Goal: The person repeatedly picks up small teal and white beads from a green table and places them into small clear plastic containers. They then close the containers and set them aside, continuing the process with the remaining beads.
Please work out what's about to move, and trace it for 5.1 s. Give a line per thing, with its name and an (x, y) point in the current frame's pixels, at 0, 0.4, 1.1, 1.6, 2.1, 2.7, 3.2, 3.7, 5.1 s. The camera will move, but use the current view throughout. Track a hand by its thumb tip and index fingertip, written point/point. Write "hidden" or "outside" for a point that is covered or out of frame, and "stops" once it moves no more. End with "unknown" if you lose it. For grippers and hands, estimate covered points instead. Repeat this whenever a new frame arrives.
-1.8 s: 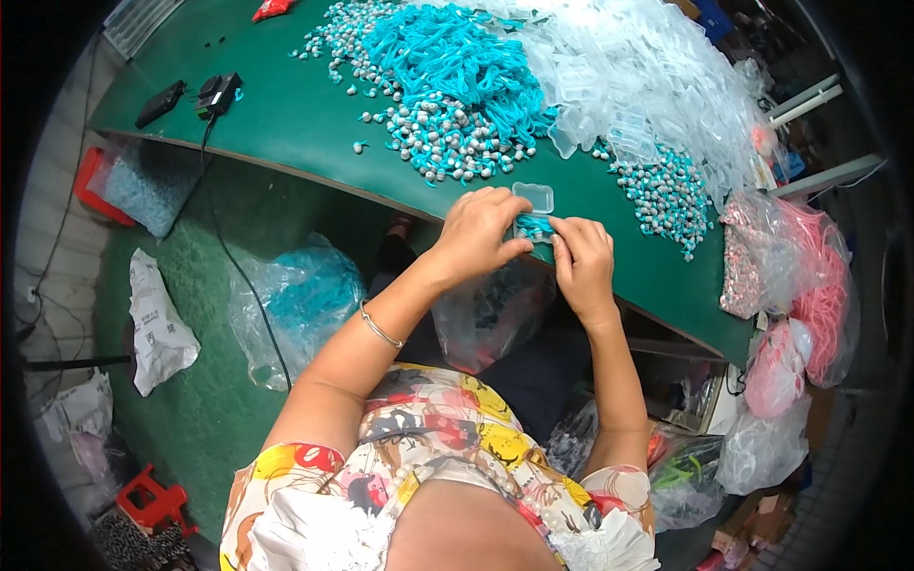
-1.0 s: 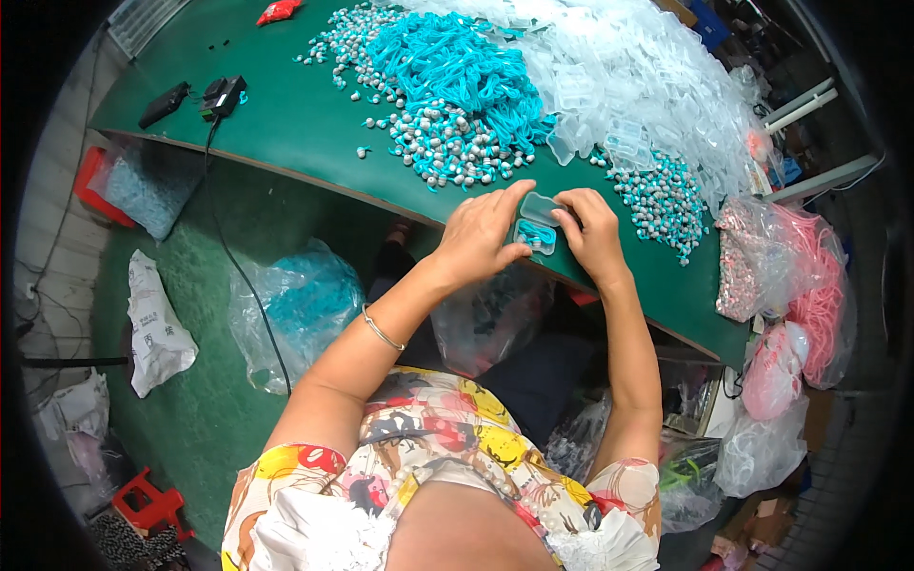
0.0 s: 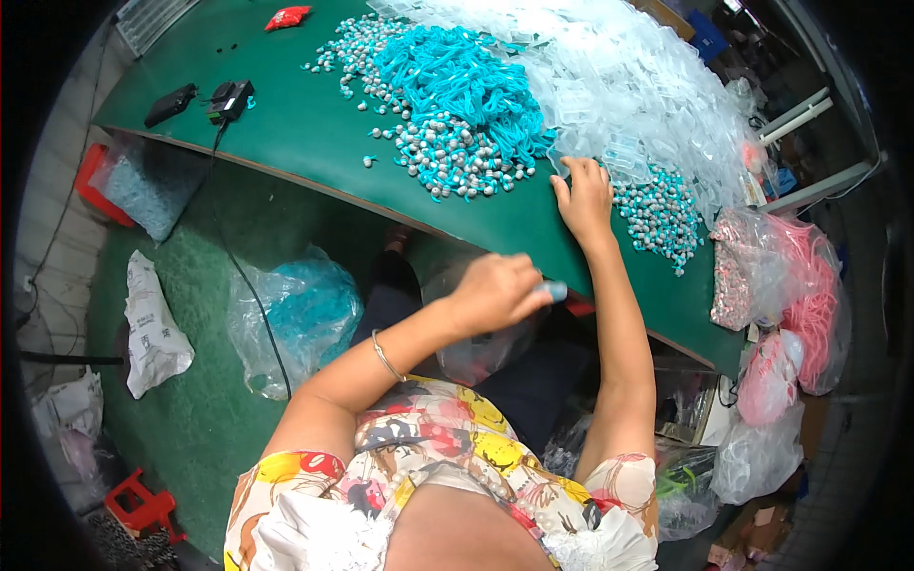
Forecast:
small clear hinged plastic box: (563, 164) (554, 192) (550, 217) (550, 217) (551, 213) (540, 226) stops
bundled teal cord: hidden hidden hidden hidden hidden hidden (553, 173) (543, 229) (554, 239)
teal and white bead: hidden hidden hidden (590, 200) (547, 229) (545, 242) (545, 242) hidden hidden
left hand: (546, 298)/(534, 284) (512, 234)/(507, 225) (515, 180)/(519, 179) (528, 216)/(528, 210) (536, 230)/(543, 215) (531, 253)/(538, 217) (531, 254)/(539, 218) (529, 253)/(532, 217) (532, 253)/(544, 235)
right hand: (558, 175)/(562, 169) (568, 216)/(571, 212) (594, 180)/(599, 170) (592, 204)/(593, 196) (555, 234)/(554, 227) (538, 167)/(542, 156) (564, 181)/(564, 173) (565, 240)/(561, 227) (571, 243)/(569, 230)

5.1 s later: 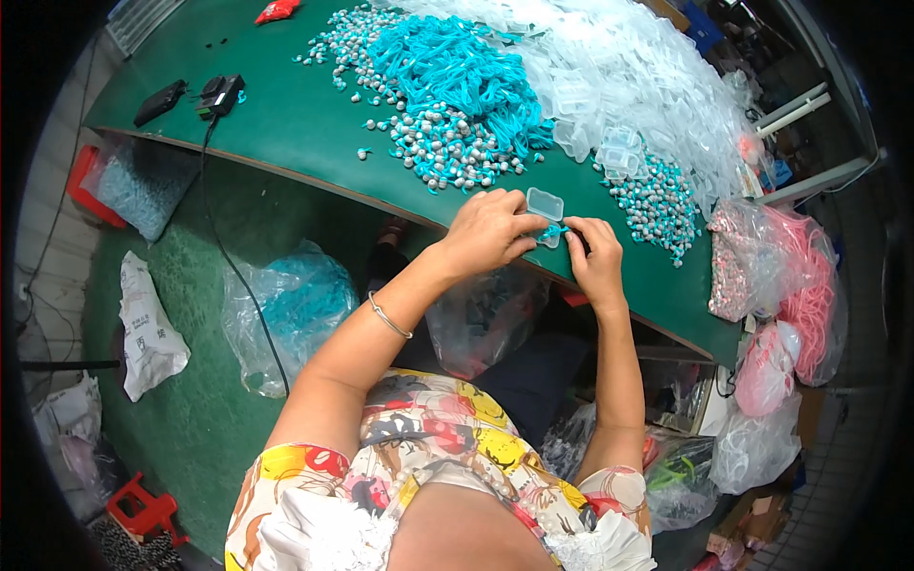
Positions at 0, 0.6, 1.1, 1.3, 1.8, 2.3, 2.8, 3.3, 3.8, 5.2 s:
small clear hinged plastic box: (544, 218) (545, 220) (544, 224) (542, 226) (543, 229) (541, 237) (530, 263) (537, 299) hidden hidden
small clear hinged plastic box: (571, 138) (571, 138) (571, 138) (571, 138) (571, 138) (571, 138) (571, 138) (570, 137) (567, 204) (549, 209)
left hand: (531, 245)/(543, 226) (533, 244)/(541, 206) (529, 244)/(519, 217) (529, 241)/(519, 221) (519, 245)/(525, 218) (527, 244)/(545, 215) (520, 277)/(519, 256) (525, 311)/(521, 292) (521, 191)/(519, 182) (536, 221)/(532, 214)
right hand: (570, 234)/(568, 221) (554, 214)/(562, 200) (560, 218)/(570, 210) (560, 222)/(567, 215) (559, 238)/(560, 223) (541, 256)/(549, 231) (533, 270)/(538, 252) (572, 150)/(580, 126) (566, 219)/(578, 203) (605, 188)/(610, 176)

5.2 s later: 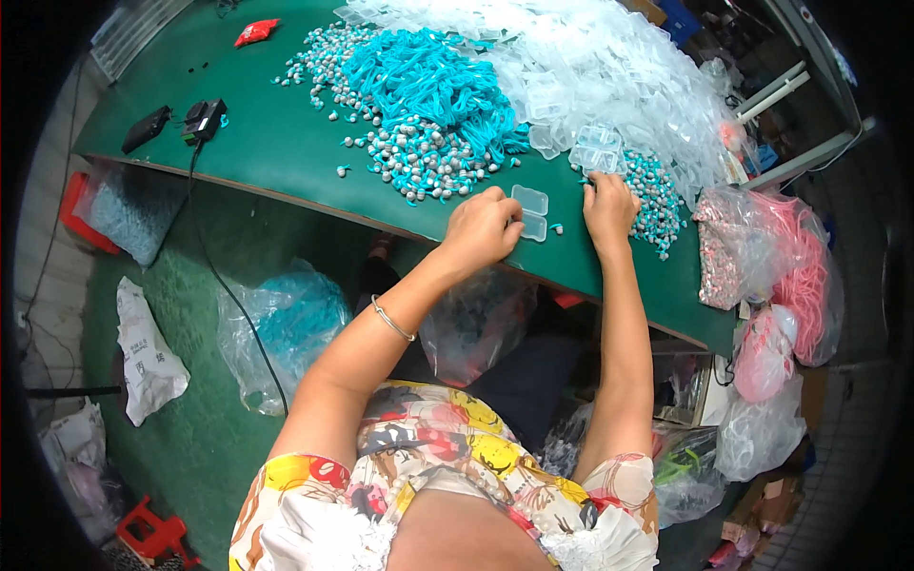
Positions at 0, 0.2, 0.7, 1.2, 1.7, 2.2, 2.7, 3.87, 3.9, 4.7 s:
small clear hinged plastic box: (530, 213) (530, 214) (528, 215) (529, 216) (528, 217) (528, 217) (528, 218) (532, 218) (532, 218) (533, 237)
bundled teal cord: hidden hidden hidden hidden hidden (546, 161) (524, 222) (533, 227) (533, 227) hidden
left hand: (518, 225)/(514, 219) (520, 228)/(519, 211) (520, 240)/(522, 212) stops
right hand: (586, 187)/(590, 175) (584, 179)/(585, 170) (547, 231)/(545, 217) (549, 209)/(542, 203) (525, 152)/(523, 144) (553, 176)/(554, 161) (541, 225)/(540, 218) (543, 211)/(541, 192) (544, 211)/(542, 192) (531, 248)/(535, 231)

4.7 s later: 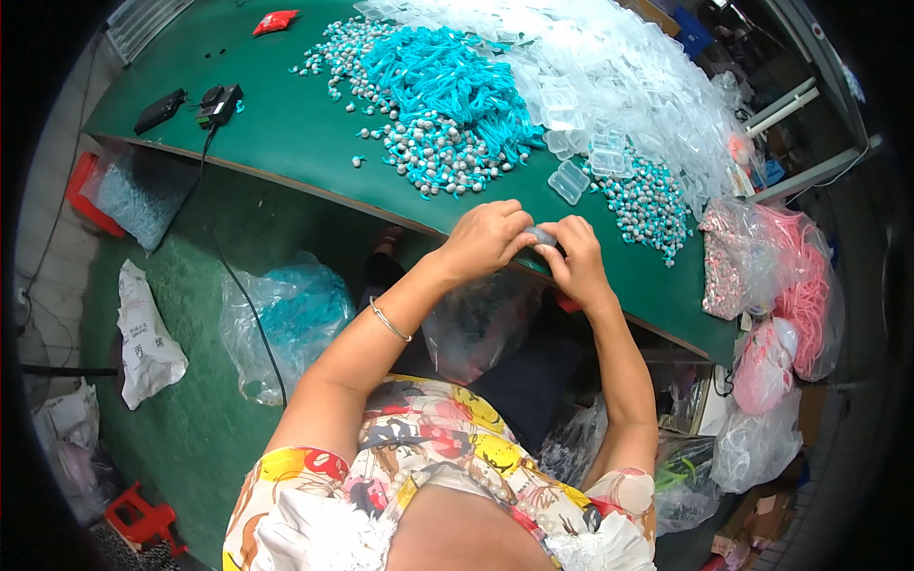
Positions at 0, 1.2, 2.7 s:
small clear hinged plastic box: (568, 181) (576, 172) (553, 225)
left hand: (530, 238)/(526, 223) (561, 230)/(558, 218) (536, 239)/(538, 231)
right hand: (537, 247)/(541, 230) (578, 178)/(583, 164) (554, 252)/(554, 246)

